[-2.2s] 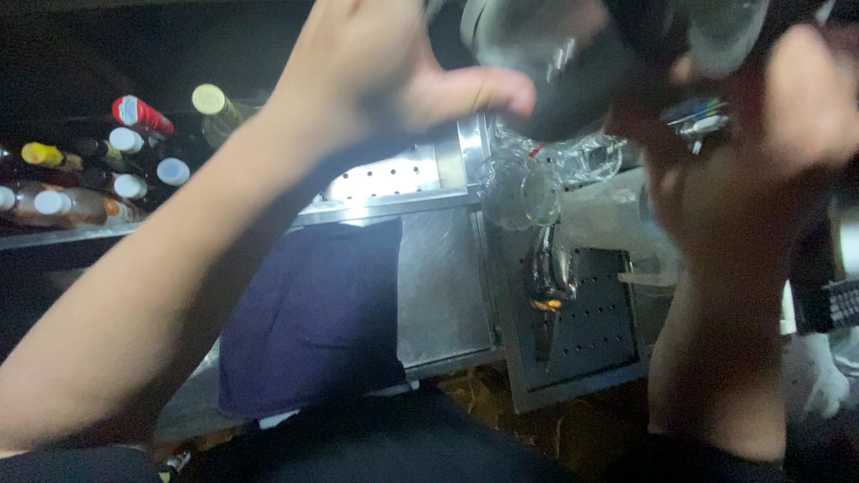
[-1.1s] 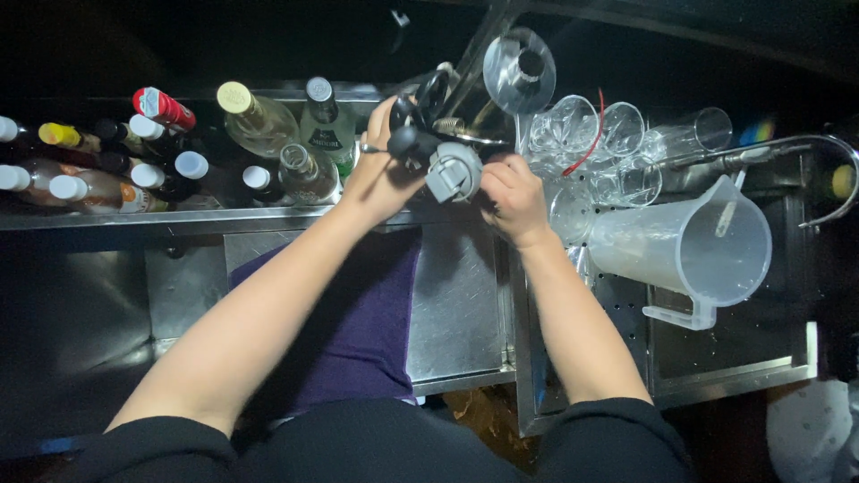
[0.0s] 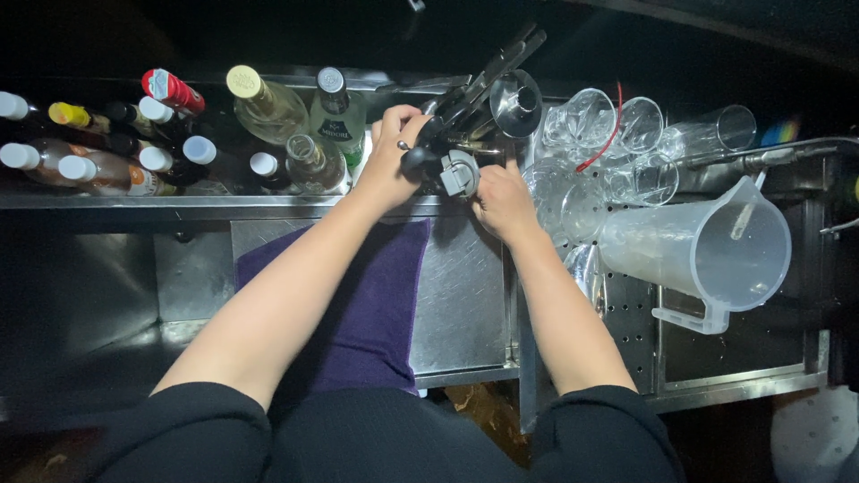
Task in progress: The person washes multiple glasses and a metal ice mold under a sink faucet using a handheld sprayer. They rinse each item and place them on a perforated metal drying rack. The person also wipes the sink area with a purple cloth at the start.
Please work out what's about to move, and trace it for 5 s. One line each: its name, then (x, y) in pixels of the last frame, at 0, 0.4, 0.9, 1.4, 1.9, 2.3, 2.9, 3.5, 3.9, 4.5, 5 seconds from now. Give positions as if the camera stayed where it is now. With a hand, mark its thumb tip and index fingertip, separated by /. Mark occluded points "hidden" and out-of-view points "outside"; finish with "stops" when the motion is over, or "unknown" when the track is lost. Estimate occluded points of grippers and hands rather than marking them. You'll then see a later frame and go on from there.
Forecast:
metal holder with bar tools: (459, 145) (463, 147) (424, 143) (422, 152) stops
purple cloth: (344, 311) (344, 311) (344, 311) (344, 311) (341, 287) (336, 287) (353, 308) (342, 299) (343, 301) (342, 314) (341, 300)
left hand: (424, 163)/(436, 124) (407, 136)/(422, 78) (385, 190)/(385, 167) (346, 284)/(348, 275) (339, 293)/(317, 249) (246, 260)/(236, 248) (289, 286)/(264, 253) (245, 240)/(216, 215) (294, 382)/(282, 352) (263, 245)/(252, 235) (289, 366)/(280, 342)
right hand: (477, 194)/(476, 193) (482, 203)/(471, 196) (428, 195)/(430, 193) (422, 265)/(423, 238) (391, 289)/(391, 251) (399, 344)/(393, 311) (424, 362)/(414, 329) (393, 358)/(388, 321) (382, 376)/(385, 331) (401, 263)/(406, 235) (392, 350)/(394, 316)

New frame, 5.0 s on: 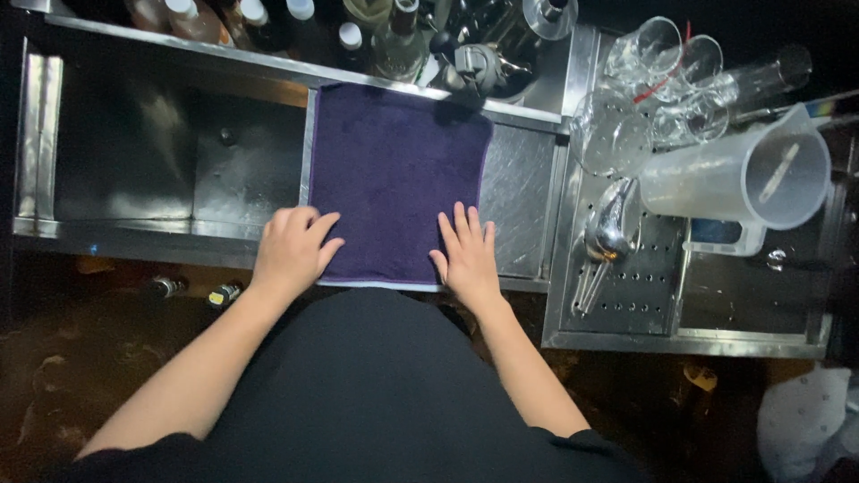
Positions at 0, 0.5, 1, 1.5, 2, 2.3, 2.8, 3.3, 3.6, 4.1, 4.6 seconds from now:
metal ice scoop: (609, 228) (609, 228) (609, 228) (609, 228) (611, 233) (619, 253) (485, 219) (434, 192) (421, 196) (432, 193) (498, 223)
left hand: (339, 242)/(336, 218) (376, 212)/(353, 165) (355, 299)/(362, 269) (373, 276)/(377, 271) (478, 287)/(477, 281) (498, 302)/(497, 293) (479, 299)/(474, 300) (432, 252)/(423, 253) (422, 264)/(405, 241) (420, 262)/(399, 235) (551, 288)/(555, 275)
right hand: (433, 249)/(441, 216) (418, 246)/(445, 208) (423, 332)/(434, 302) (474, 313)/(482, 292) (578, 293)/(603, 282) (577, 310)/(592, 293) (449, 324)/(480, 285) (463, 336)/(482, 305) (484, 336)/(498, 306) (538, 339)/(543, 316) (608, 336)/(613, 321)

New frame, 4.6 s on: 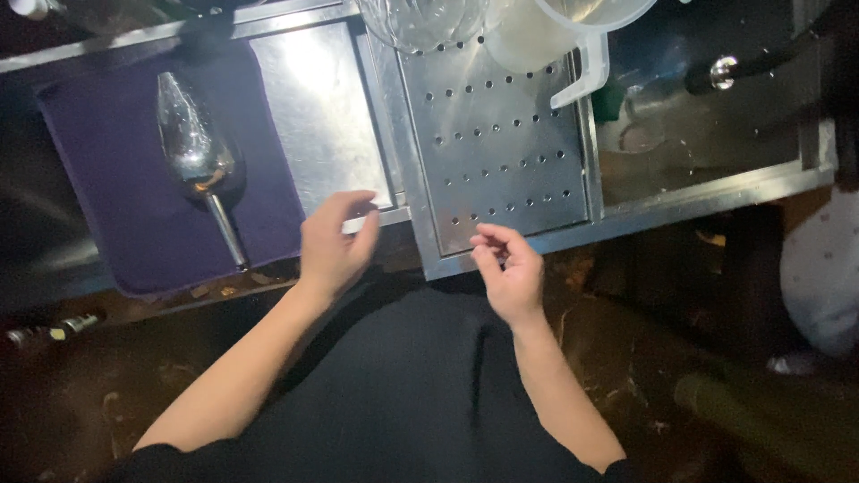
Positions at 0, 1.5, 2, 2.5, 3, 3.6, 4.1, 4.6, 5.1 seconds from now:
translucent plastic pitcher: (557, 30) (433, 105) (296, 102) (266, 92) stops
left hand: (374, 215)/(374, 198) (490, 188)/(484, 198) (346, 175)/(329, 173) (497, 99)/(487, 79) outside outside outside outside (528, 11)/outside
right hand: (477, 247)/(478, 229) (693, 109)/(694, 102) (627, 154)/(621, 147) (602, 129)/(595, 117) (591, 83)/(584, 73) (571, 98)/(562, 88) (585, 110)/(578, 99) (570, 116)/(564, 103) (585, 134)/(579, 119)

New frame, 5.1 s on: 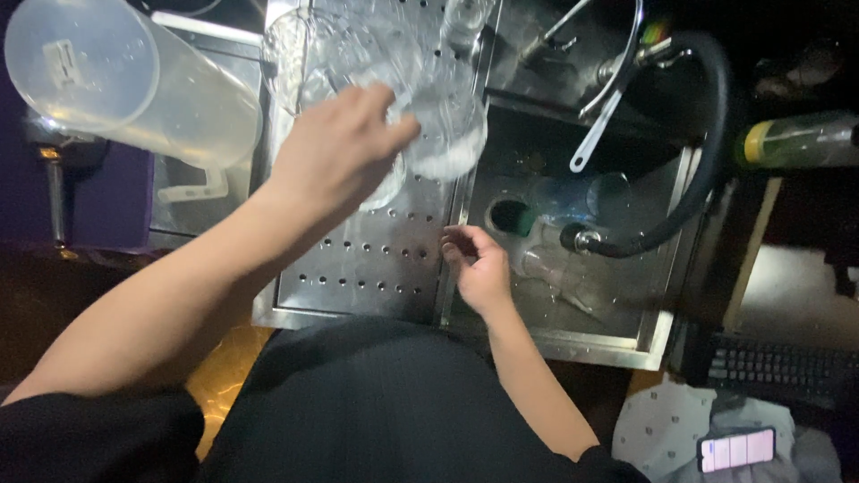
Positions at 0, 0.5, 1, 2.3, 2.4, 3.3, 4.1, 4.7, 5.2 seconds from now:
clear drinking glass: (336, 154) (339, 296) hidden (326, 291) stops
clear drinking glass: (396, 87) (361, 228) (354, 233) stops
clear drinking glass: (446, 137) (398, 279) (389, 279) stops
tall clear glass: (463, 20) (463, 20) (463, 20) (463, 20) (463, 20) (505, 209) (444, 61) (436, 77) (436, 77)
clear glass carafe: (309, 64) (309, 64) (309, 64) (379, 23) (378, 21) hidden hidden hidden hidden
left hand: (379, 133)/(399, 132) (360, 276)/(366, 274) (349, 277)/(368, 246) (384, 29)/outside (383, 46)/outside (441, 233)/(434, 183) (367, 246)/(365, 212) (448, 302)/(455, 293) (456, 299)/(462, 285)
right hand: (447, 248)/(446, 233) (468, 284)/(470, 271) (437, 274)/(437, 261) (435, 225)/(432, 213) (440, 209)/(437, 195) (529, 180)/(497, 183) (403, 70)/(451, 32) (497, 193)/(495, 200) (510, 167)/(499, 181)

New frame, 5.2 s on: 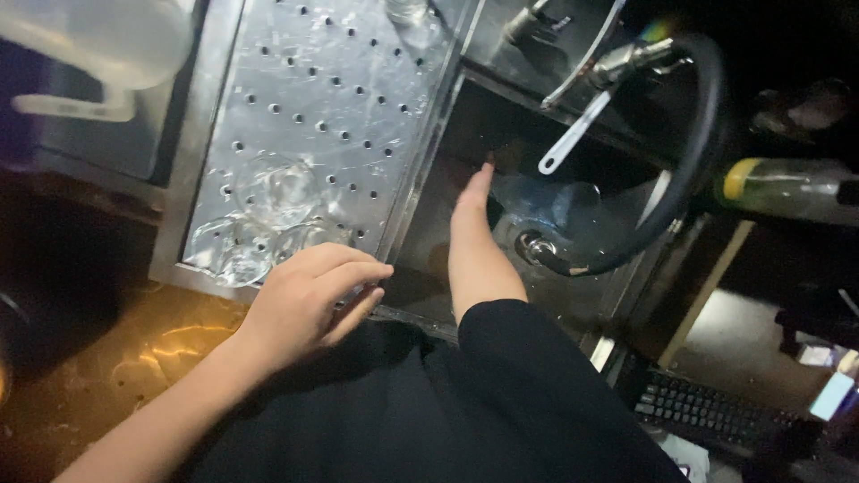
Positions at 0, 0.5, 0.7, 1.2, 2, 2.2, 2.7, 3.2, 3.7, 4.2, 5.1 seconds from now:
clear drinking glass: (228, 250) (228, 250) (228, 250) (228, 250) (228, 250) (228, 250) (228, 250) (228, 250) (238, 226) (289, 254) (432, 235)
clear drinking glass: (278, 189) (278, 189) (278, 189) (278, 189) (278, 189) (278, 189) (278, 189) (278, 189) (294, 161) (464, 201) (496, 173)
clear drinking glass: (311, 241) (311, 241) (311, 241) (311, 241) (311, 241) (311, 241) (311, 241) (311, 241) (310, 250) (423, 260) hidden
six-hole metal mold tray: hidden (478, 190) (469, 215) (453, 199) (487, 182) (492, 193) (380, 143) (306, 59) (305, 73) stops
left hand: (379, 289)/(388, 274) (395, 302)/(407, 291) (396, 308)/(408, 291) (400, 299)/(413, 259) (391, 279)/(405, 247) (338, 284)/(352, 255) (229, 289)/(232, 269) (272, 282)/(222, 219) (259, 262)/(243, 179) (301, 279)/(308, 198) (422, 274)/(438, 247)
right hand: (490, 152)/(478, 166) (484, 191)/(494, 195) (464, 204)/(482, 198) (461, 197)/(477, 187) (507, 204)/(522, 195) (522, 197)/(544, 185) (425, 121)/(448, 79) (349, 98)/(375, 47) (314, 283)/(290, 190) (393, 287)/(445, 230) (477, 218)/(501, 185)

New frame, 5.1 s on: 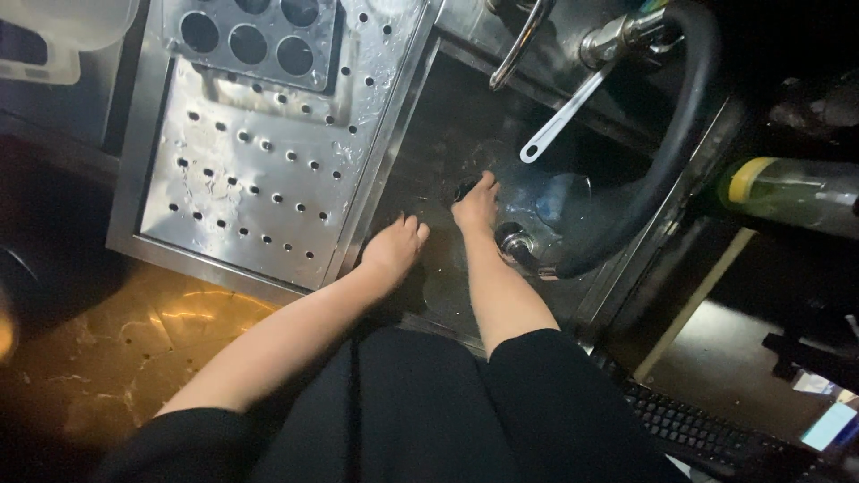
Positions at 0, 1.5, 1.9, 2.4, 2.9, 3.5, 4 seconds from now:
black sprayer hose: (678, 154) (638, 163) (647, 156) (628, 140) (623, 147) (644, 140) (650, 139)
left hand: (395, 261)/(415, 234) (444, 260)/(441, 255) (450, 244)/(454, 236) (431, 231)/(419, 235) (441, 227)/(433, 229) (431, 245)/(426, 245) (424, 246)/(420, 244)
right hand: (458, 207)/(486, 174) (502, 269)/(498, 238) (619, 86)/(657, 52) (434, 243)/(438, 238) (429, 243)/(436, 238) (437, 248)/(440, 243) (441, 247)/(438, 238)

